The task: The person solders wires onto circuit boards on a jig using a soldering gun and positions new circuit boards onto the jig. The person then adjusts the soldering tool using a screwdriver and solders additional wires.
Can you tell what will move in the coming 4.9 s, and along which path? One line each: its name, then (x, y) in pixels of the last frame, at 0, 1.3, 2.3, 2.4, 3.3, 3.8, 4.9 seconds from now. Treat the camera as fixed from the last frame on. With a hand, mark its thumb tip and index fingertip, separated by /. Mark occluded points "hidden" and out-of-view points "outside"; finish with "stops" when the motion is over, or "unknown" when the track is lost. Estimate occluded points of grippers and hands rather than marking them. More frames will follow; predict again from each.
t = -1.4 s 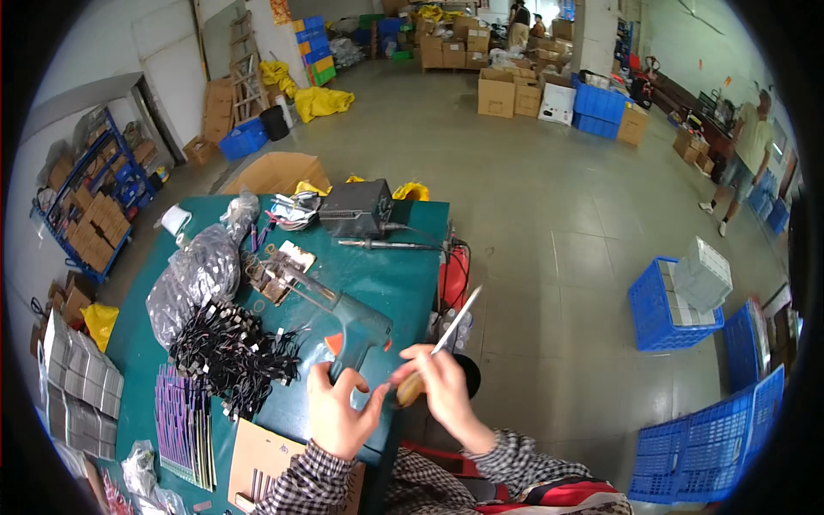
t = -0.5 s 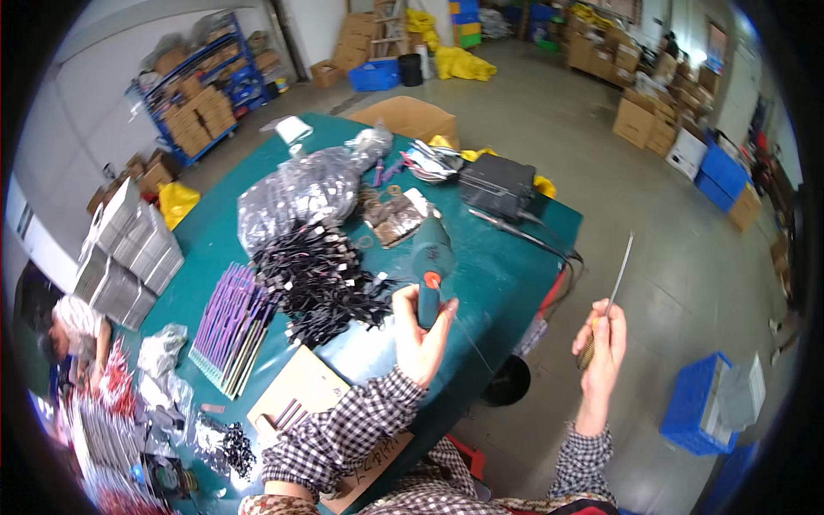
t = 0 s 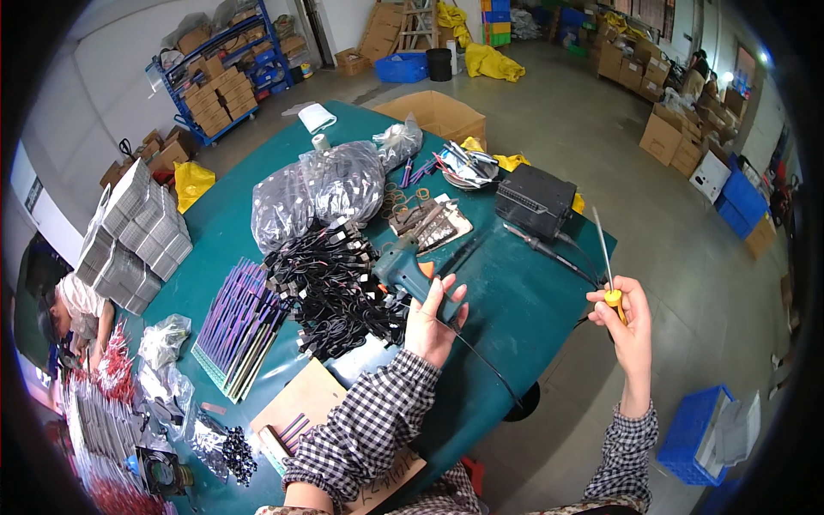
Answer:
teal soldering gun with orange trigger: (402, 267) (421, 269) stops
screwdriver with yellow and black handle: (613, 295) (472, 175) (431, 170) (431, 170) (429, 166) (426, 164) (439, 152)
left hand: (435, 281)/(437, 277) (450, 265)/(448, 267) stops
right hand: (600, 305)/(609, 280) (476, 174)/(484, 163) (446, 162)/(435, 152) (446, 162)/(435, 152) (434, 163)/(424, 156) (435, 161)/(424, 150) (451, 148)/(442, 136)

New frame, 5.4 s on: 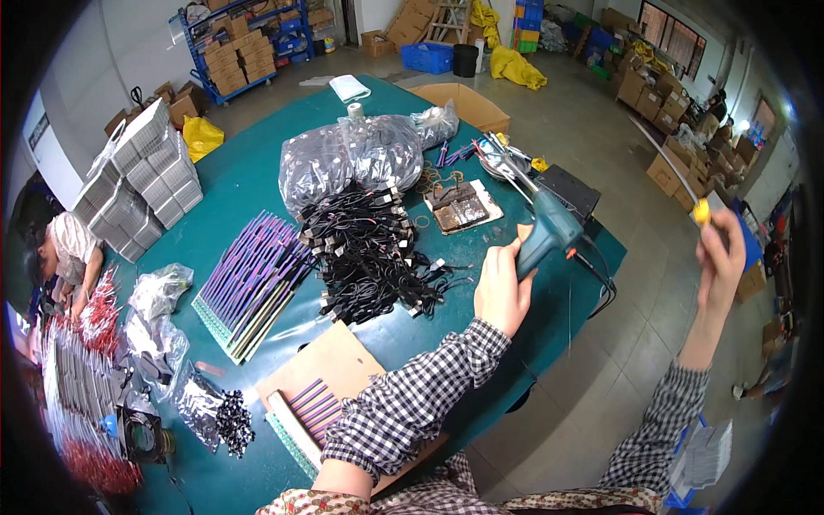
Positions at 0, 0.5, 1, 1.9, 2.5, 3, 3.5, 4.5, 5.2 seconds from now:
teal soldering gun with orange trigger: (551, 225) (515, 244) (507, 238) (509, 238) (511, 238) (506, 234) (481, 279) (517, 226) (505, 323)
screwdriver with yellow and black handle: (699, 210) (629, 263) (519, 161) (491, 148) (520, 154) (549, 217) (206, 369) hidden (145, 383)
left hand: (526, 274)/(515, 244) (495, 269)/(491, 245) (491, 267)/(484, 242) unknown
right hand: (708, 227)/(714, 211) (646, 276)/(647, 264) (527, 154)/(538, 145) (497, 144)/(498, 127) (529, 149)/(538, 137) (567, 234)/(575, 231) (469, 329)/(466, 311) (505, 247)/(513, 254) unknown

